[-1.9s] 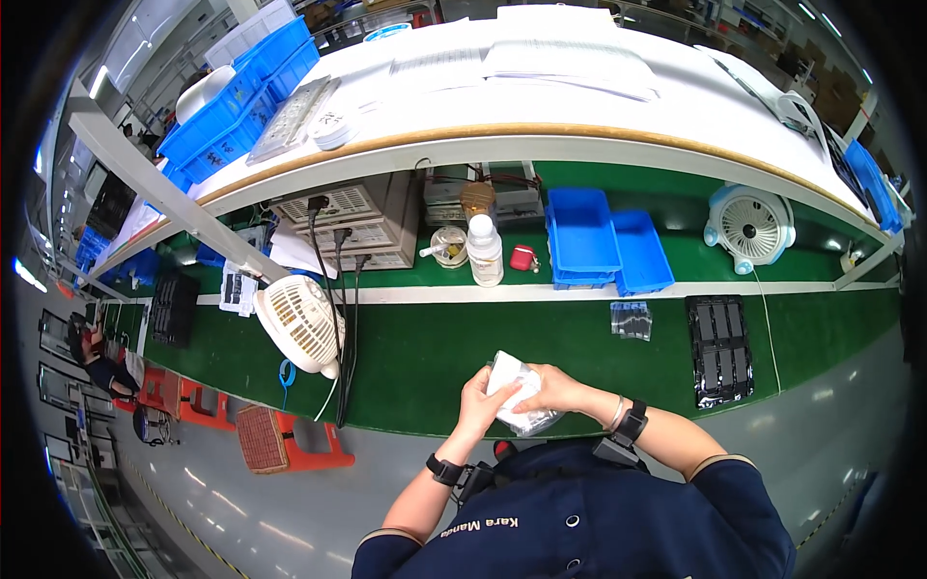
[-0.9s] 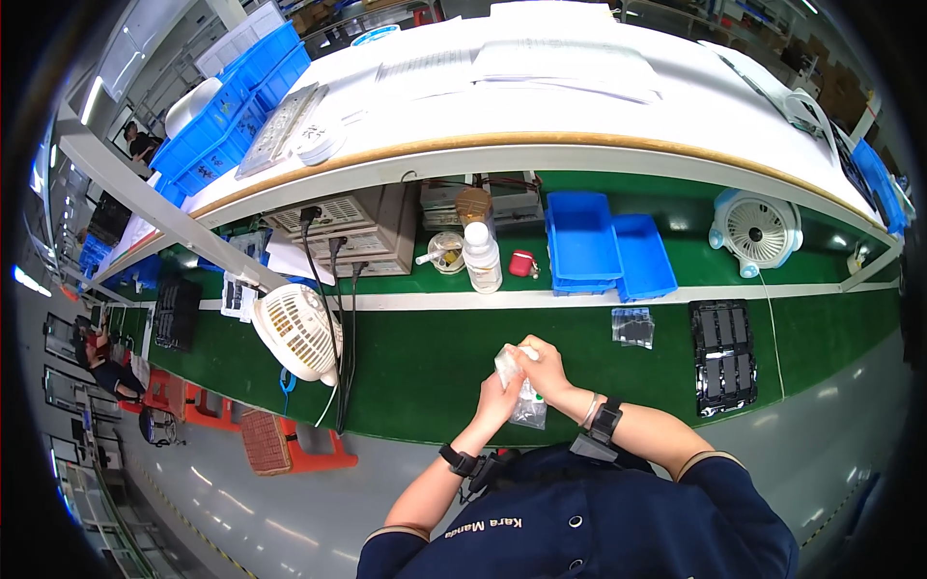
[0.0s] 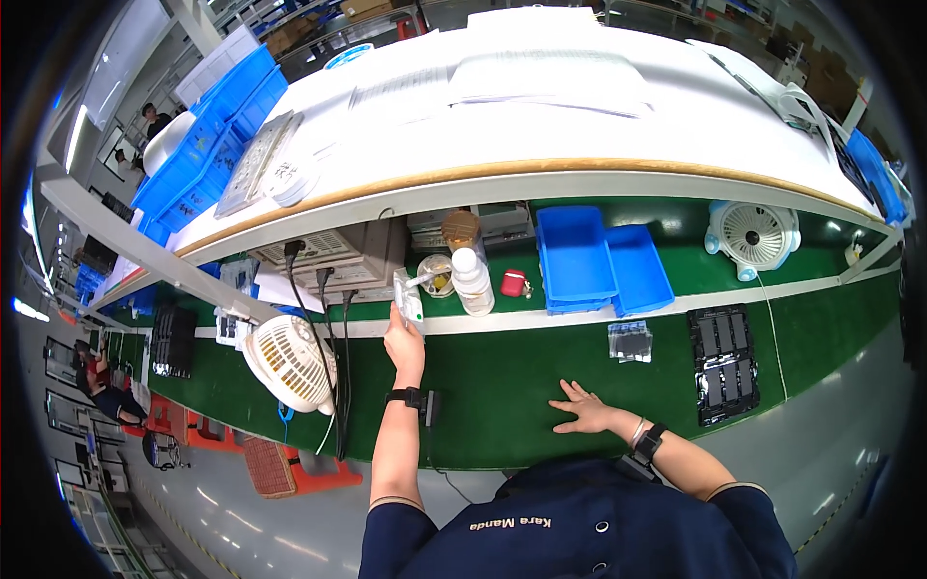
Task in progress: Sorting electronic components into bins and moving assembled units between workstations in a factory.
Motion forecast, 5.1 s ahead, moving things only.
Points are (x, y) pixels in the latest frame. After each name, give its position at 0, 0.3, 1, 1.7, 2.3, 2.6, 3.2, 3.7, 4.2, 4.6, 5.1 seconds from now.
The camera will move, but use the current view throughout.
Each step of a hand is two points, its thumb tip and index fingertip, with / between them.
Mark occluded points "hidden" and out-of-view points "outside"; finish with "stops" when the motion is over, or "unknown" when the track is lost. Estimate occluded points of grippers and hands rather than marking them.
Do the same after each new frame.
clear plastic bag of white wipes: (407, 300) (413, 295) (413, 278) (412, 278) (406, 305) stops
white plastic bottle: (472, 282) (472, 282) (472, 282) (472, 282) (472, 273) (449, 307) (413, 290) stops
red earbud case: (513, 284) (513, 284) (513, 284) (513, 284) (513, 284) (513, 284) (513, 284) (513, 284) (513, 286) (523, 271) (521, 265)
left hand: (408, 324)/(394, 304) (409, 320)/(400, 296) (421, 299)/(400, 276) (410, 296)/(394, 278) (494, 283)/(448, 253) (472, 314)/(437, 297) (435, 294)/(395, 282) (474, 320)/(460, 297) (507, 303)/(508, 270) (523, 285)/(522, 255) (525, 302)/(523, 263)

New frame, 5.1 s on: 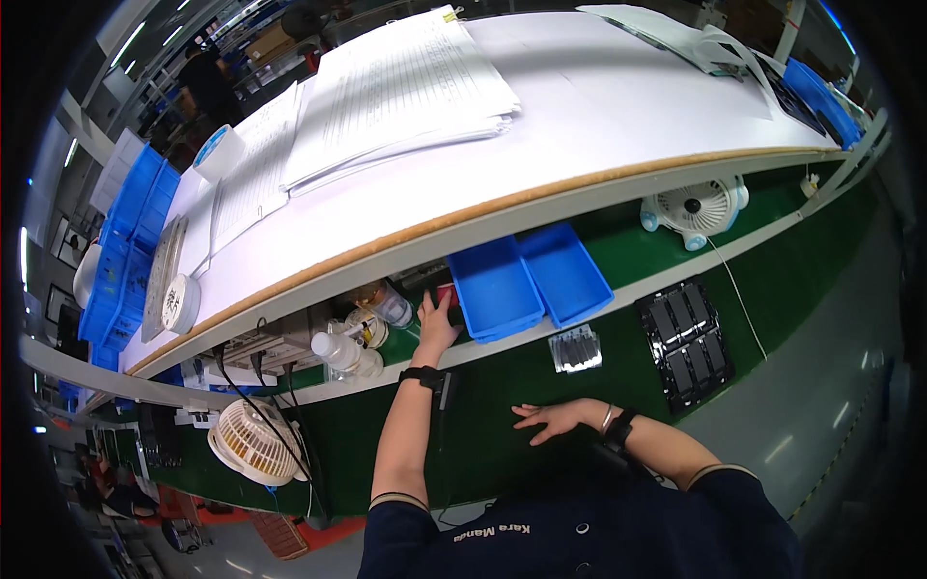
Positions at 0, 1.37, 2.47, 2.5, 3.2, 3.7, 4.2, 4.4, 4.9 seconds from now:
stack of small film sheets with black strips: (575, 349) (575, 349) (566, 354) (567, 354) (555, 388) (555, 369) (552, 347) stops
left hand: (461, 329)/(449, 291) (471, 526)/(463, 496) (548, 354)/(528, 348) (550, 357)/(532, 349) (543, 399)/(541, 386) (543, 383)/(532, 378) (521, 412)/(512, 397) (519, 411)/(512, 397) (521, 419)/(513, 406)

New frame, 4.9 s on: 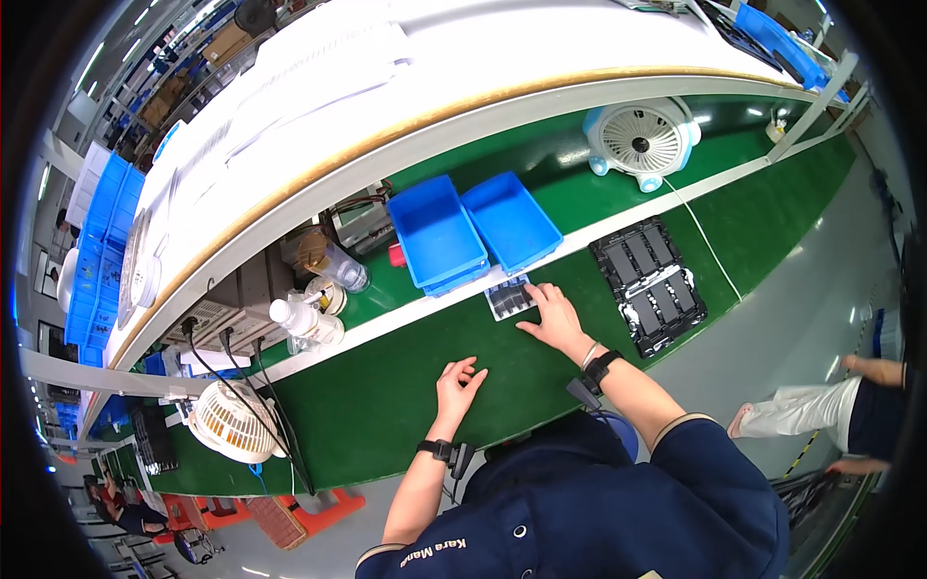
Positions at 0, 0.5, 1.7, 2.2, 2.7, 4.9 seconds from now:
left hand: (482, 374)/(473, 361) (464, 416)/(459, 406) (443, 421)/(444, 412) (446, 419)/(445, 411) (445, 418)/(446, 419) (457, 414)/(460, 414)
right hand: (525, 325)/(530, 291) (562, 389)/(561, 366) (561, 415)/(570, 373) stops

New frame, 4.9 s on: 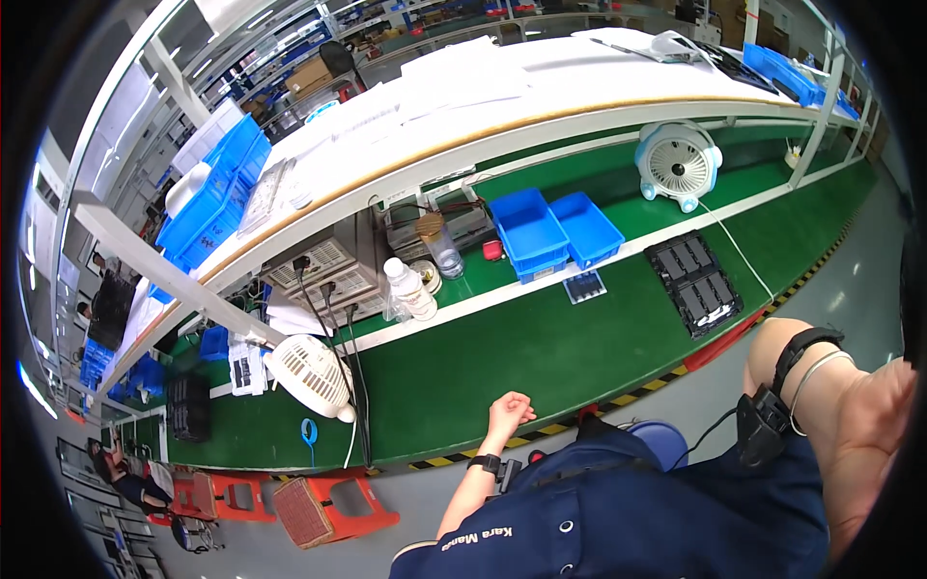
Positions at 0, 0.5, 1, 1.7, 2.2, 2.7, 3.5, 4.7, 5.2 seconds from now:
black plastic tray with six units: (694, 284) (694, 284) (694, 284) (694, 284) (694, 284) (694, 284) (694, 284) (693, 289) (685, 314)
left hand: (526, 401)/(528, 403) (532, 401)/(535, 401) (516, 411)/(517, 419) (511, 516)/(521, 517) (529, 524)/(537, 524) (517, 517)/(527, 516) (510, 524)/(514, 523) (507, 508)/(507, 510) (485, 493)/(487, 496)

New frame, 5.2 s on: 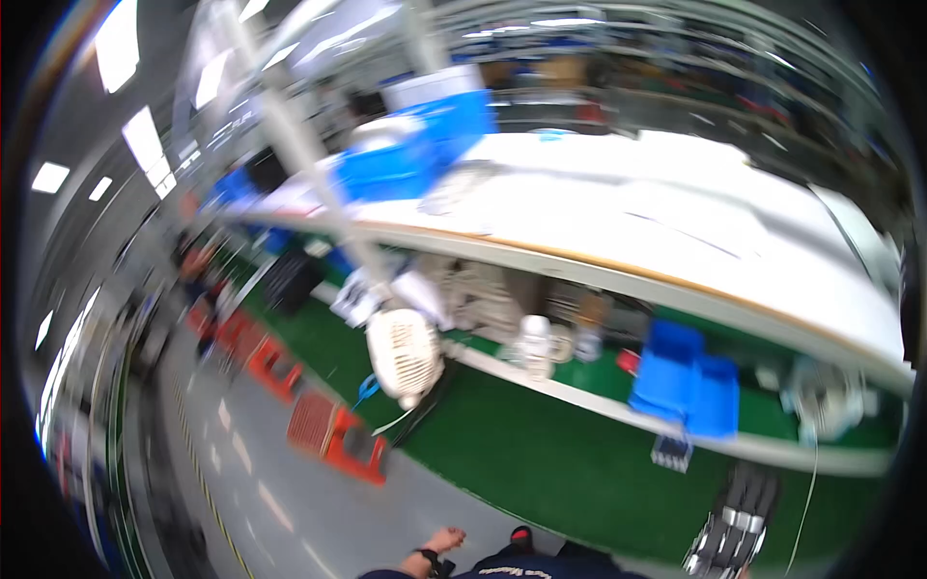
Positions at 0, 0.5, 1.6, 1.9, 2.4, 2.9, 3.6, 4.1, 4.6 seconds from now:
black plastic tray with six units: (733, 521) hidden (344, 465) (222, 440) (174, 430) (160, 383) (165, 327) (175, 305) (181, 289)
left hand: (464, 533)/(463, 535) (474, 538)/(473, 539) (285, 517)/(305, 510) (249, 492)/(267, 486) (205, 473)/(208, 466) (177, 420)/(181, 415) (174, 350)/(177, 347) (182, 327)/(186, 325) (188, 313)/(194, 310)
right hand: outside/(729, 576) (730, 567)/(725, 567) (413, 511)/(420, 477) (292, 449)/(295, 440) (222, 434)/(225, 435) (223, 383)/(228, 389) (211, 342)/(216, 345) (215, 337)/(220, 339) (194, 314)/(201, 310)

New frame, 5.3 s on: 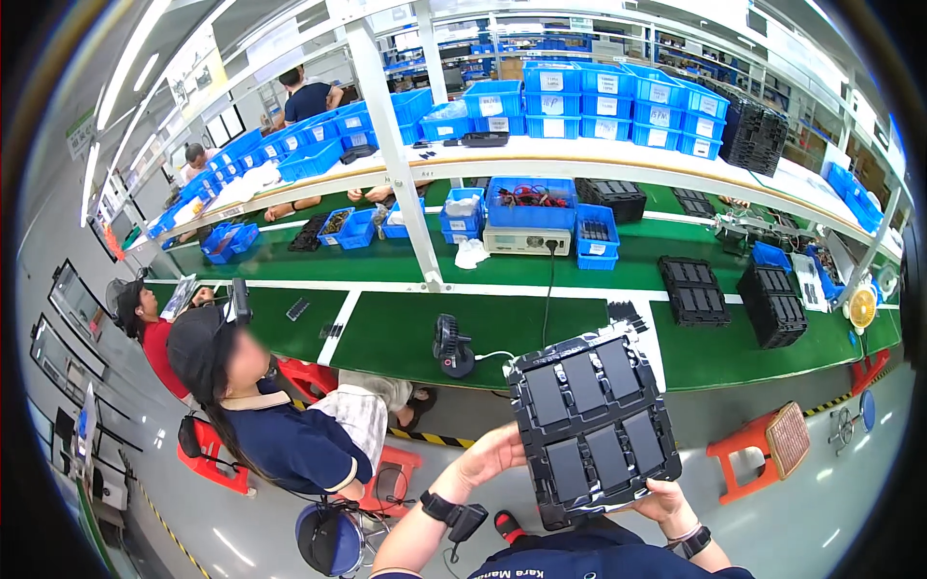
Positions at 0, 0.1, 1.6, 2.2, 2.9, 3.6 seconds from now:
black plastic tray with six units: (594, 426) (590, 429) (596, 241) (535, 207) (521, 216) (543, 200)
left hand: (508, 427)/(533, 420) (492, 409)/(523, 407) (534, 272)/(550, 271) (507, 216)/(519, 216) (501, 213)/(503, 227) (573, 278)/(575, 289)
right hand: (647, 482)/(627, 456) (651, 482)/(634, 456) (740, 484)/(728, 474) (715, 480)/(706, 472) (707, 469)/(697, 464) (708, 510)/(699, 504)

